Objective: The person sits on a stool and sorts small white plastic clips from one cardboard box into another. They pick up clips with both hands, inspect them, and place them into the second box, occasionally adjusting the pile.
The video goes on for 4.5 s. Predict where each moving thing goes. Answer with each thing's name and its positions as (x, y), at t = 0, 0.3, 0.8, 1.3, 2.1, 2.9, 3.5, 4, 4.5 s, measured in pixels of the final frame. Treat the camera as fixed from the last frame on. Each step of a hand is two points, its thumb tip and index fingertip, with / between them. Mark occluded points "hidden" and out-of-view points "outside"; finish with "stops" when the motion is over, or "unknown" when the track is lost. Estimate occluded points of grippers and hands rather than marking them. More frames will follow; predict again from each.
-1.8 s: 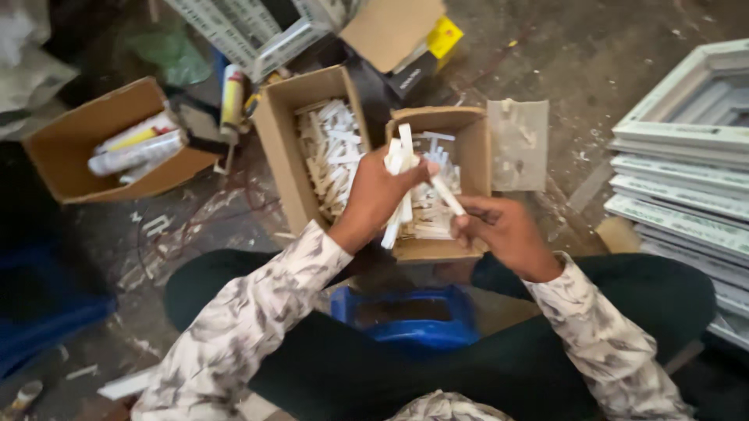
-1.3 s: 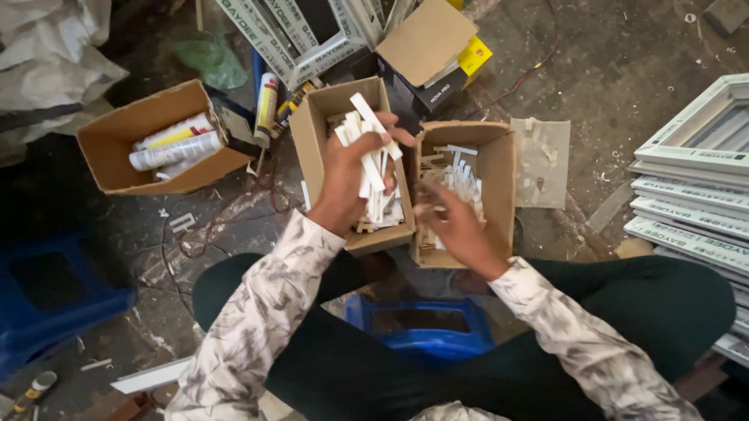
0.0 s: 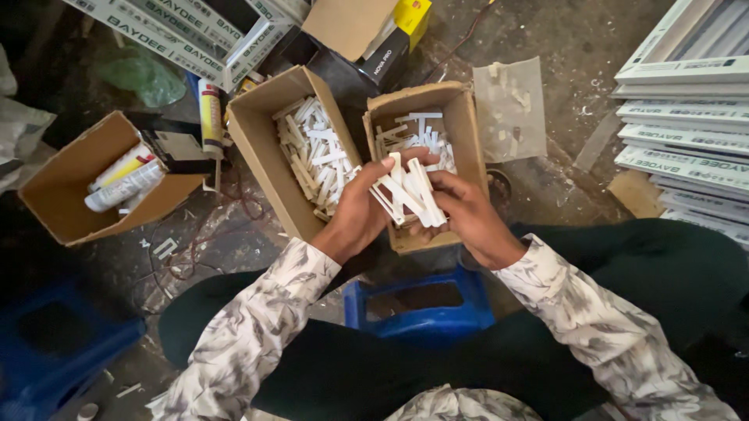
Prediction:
bunch of white plastic clips: (408, 193) (401, 192) (395, 191) (390, 191) (366, 175) (378, 181) (373, 177) (374, 179) (368, 182)
white plastic clip: hidden (429, 177) (429, 173) (447, 178) (444, 191) (455, 197) (473, 184) (483, 171) (455, 193)
white plastic clip: hidden (409, 190) (408, 185) (413, 181) (408, 168) (419, 172) (433, 152) (438, 158) (419, 177)
left hand: (386, 158)/(426, 154) (393, 171)/(410, 151) (397, 183)/(402, 151) (403, 177)/(403, 148) (395, 159)/(388, 143) (408, 175)/(404, 157) (395, 169)/(394, 171) (394, 176)/(400, 161) (381, 164)/(394, 175)
right hand: (427, 191)/(411, 186) (427, 191)/(416, 177) (436, 188)/(419, 176) (434, 194)/(424, 198) (427, 207)/(417, 210) (434, 190)/(436, 174) (450, 174)/(453, 161) (456, 168)/(457, 161) (448, 192)/(443, 173)

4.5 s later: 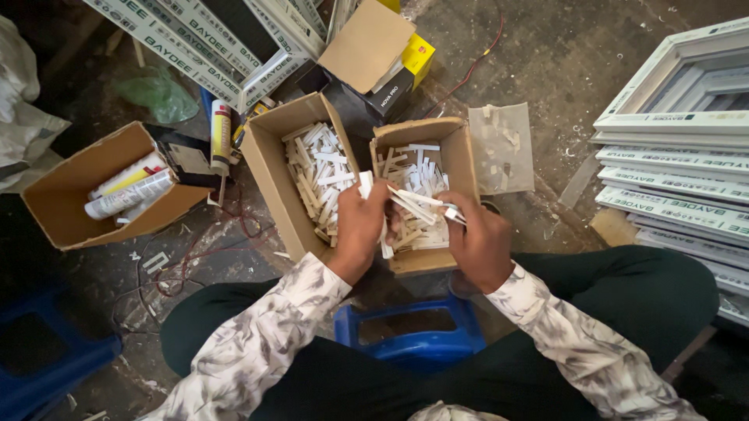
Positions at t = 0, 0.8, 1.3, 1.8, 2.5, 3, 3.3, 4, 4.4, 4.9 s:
bunch of white plastic clips: (372, 201) (374, 200) (382, 215) (370, 201) (375, 205) (374, 202) (374, 200) (356, 206) (392, 219) (408, 230)
white plastic clip: (454, 215) (437, 227) (439, 236) (462, 208) (469, 207) (471, 209) (469, 209) (460, 193) (450, 202) (431, 233)
left hand: (386, 185)/(397, 196) (386, 184)/(398, 194) (405, 187)/(415, 210) (393, 177)/(407, 189) (404, 193)/(415, 199) (398, 199)/(407, 200) (396, 194)/(405, 194) (358, 169)/(379, 173) (389, 177)/(420, 186) (406, 197)/(433, 199)
right hand: (448, 214)/(444, 196) (449, 228)/(439, 204) (449, 237)/(440, 212) (439, 209)/(431, 192) (451, 209)/(442, 209) (452, 210)/(441, 207) (447, 208)/(436, 208) (467, 185)/(450, 178) (439, 202)/(437, 186) (417, 241)/(421, 220)

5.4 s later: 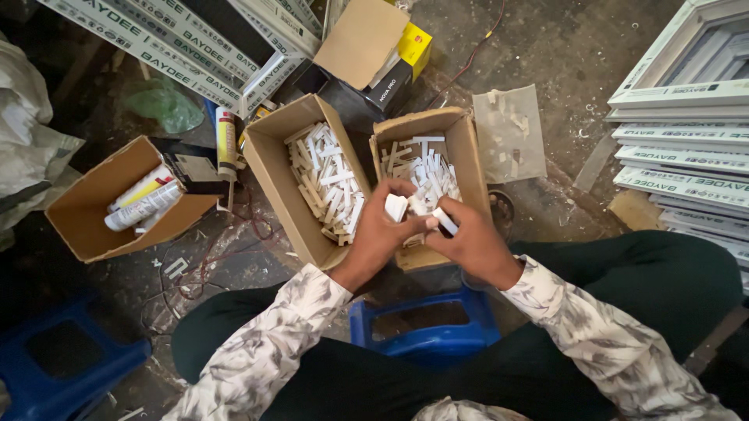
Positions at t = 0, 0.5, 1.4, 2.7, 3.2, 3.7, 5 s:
bunch of white plastic clips: (398, 208) (391, 208) (361, 186) (368, 185) (368, 187) (380, 193) (386, 192)
white plastic clip: (445, 221) (440, 219) (427, 192) (424, 179) (441, 178) (464, 182) (466, 182)
left hand: (434, 220)/(415, 193) (426, 212)/(424, 197) (390, 183)/(393, 177) (390, 189)/(393, 203) (395, 180)/(397, 201) (407, 192)/(416, 189) (410, 194)/(405, 211)
right hand: (429, 234)/(431, 221) (423, 238)/(430, 228) (434, 204)/(425, 193) (433, 193)/(430, 182) (445, 189)/(440, 177) (432, 205)/(431, 207) (432, 195)/(438, 199)

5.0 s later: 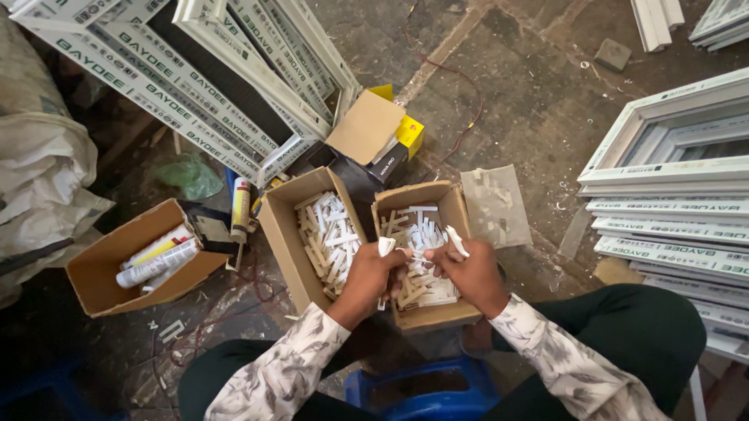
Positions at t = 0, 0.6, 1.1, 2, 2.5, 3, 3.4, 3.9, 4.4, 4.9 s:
bunch of white plastic clips: (385, 250) (375, 247) (374, 247) (378, 255) (390, 265) (373, 251) (381, 253) (378, 250) stops
white plastic clip: (456, 242) (424, 243) (422, 247) (421, 250) (423, 261) (423, 245) (422, 252) stops
left hand: (407, 253)/(403, 268) (398, 246)/(396, 263) (398, 243)/(396, 261) (400, 248)/(405, 261) (411, 254)/(417, 277) (397, 241)/(403, 266) (407, 253)/(407, 274) (403, 251)/(400, 255) (399, 252)/(398, 256) (396, 245)/(401, 251)
right hand: (427, 254)/(433, 258) (439, 252)/(442, 240) (443, 245)/(432, 236) (441, 257)/(440, 245) (428, 265)/(432, 257) (447, 247)/(427, 243) (444, 254)/(430, 251) (441, 254)/(429, 248) (436, 258)/(426, 253) (435, 258)/(424, 255)

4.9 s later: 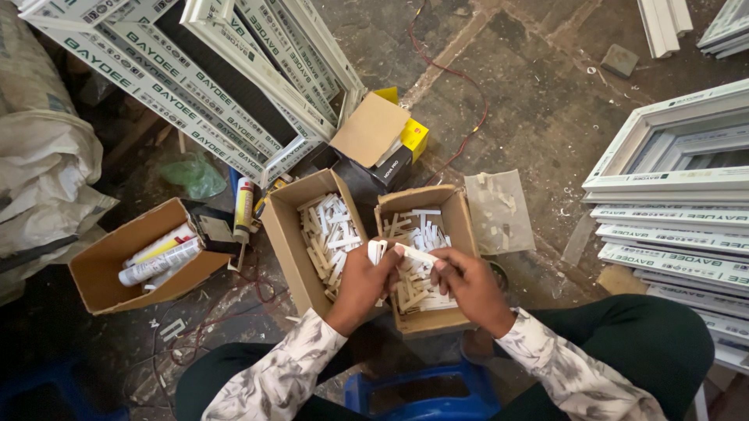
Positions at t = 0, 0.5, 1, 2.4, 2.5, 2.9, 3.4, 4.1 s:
bunch of white plastic clips: (377, 254) (374, 252) (358, 248) (337, 251) (337, 249) (341, 248) (387, 270) (400, 277)
white plastic clip: (419, 256) (416, 259) (396, 272) hidden hidden hidden hidden hidden
left hand: (398, 249)/(404, 255) (397, 249)/(401, 253) (360, 223)/(376, 210) (343, 239)/(351, 221) (342, 235)/(350, 219) (346, 232)/(353, 217) (385, 238)/(405, 245) (405, 245)/(419, 251)
right hand: (438, 263)/(427, 259) (436, 268)/(425, 263) (410, 281)/(402, 262) (404, 210)/(405, 191) (410, 210)/(408, 198) (401, 235)/(412, 237) (455, 273)/(434, 267) (438, 273)/(440, 264)

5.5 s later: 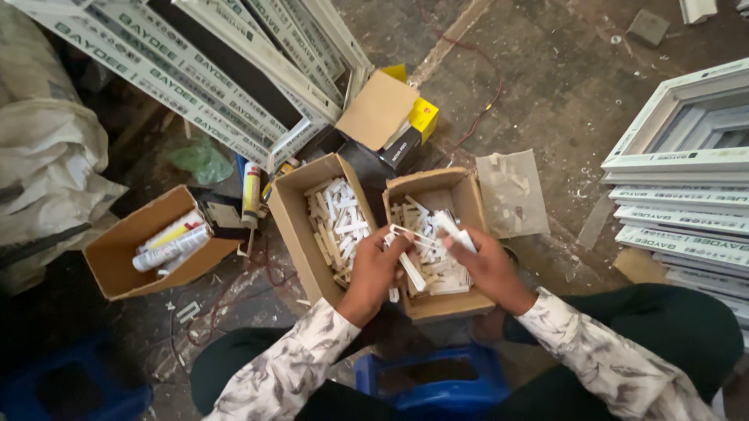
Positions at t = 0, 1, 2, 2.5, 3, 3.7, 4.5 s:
bunch of white plastic clips: (407, 263) (411, 273) (415, 274) (419, 289) (402, 272) (395, 271) hidden
white plastic clip: (452, 229) (440, 248) (435, 245) (432, 246) (428, 231) (439, 225) hidden
white plastic clip: (466, 242) (473, 261) hidden hidden hidden hidden (475, 268)
left hand: (408, 234)/(414, 247) (415, 240)/(423, 252) (418, 240)/(424, 259) (431, 256)/(439, 267) (406, 228)/(414, 252) (406, 233)/(416, 226) (351, 236)/(337, 233)
right hand: (450, 239)/(442, 241) (449, 258)/(452, 247) (448, 255)/(448, 244) (447, 257)/(445, 244) (457, 239)/(442, 224) (472, 231)/(455, 229) (482, 231)/(469, 216)

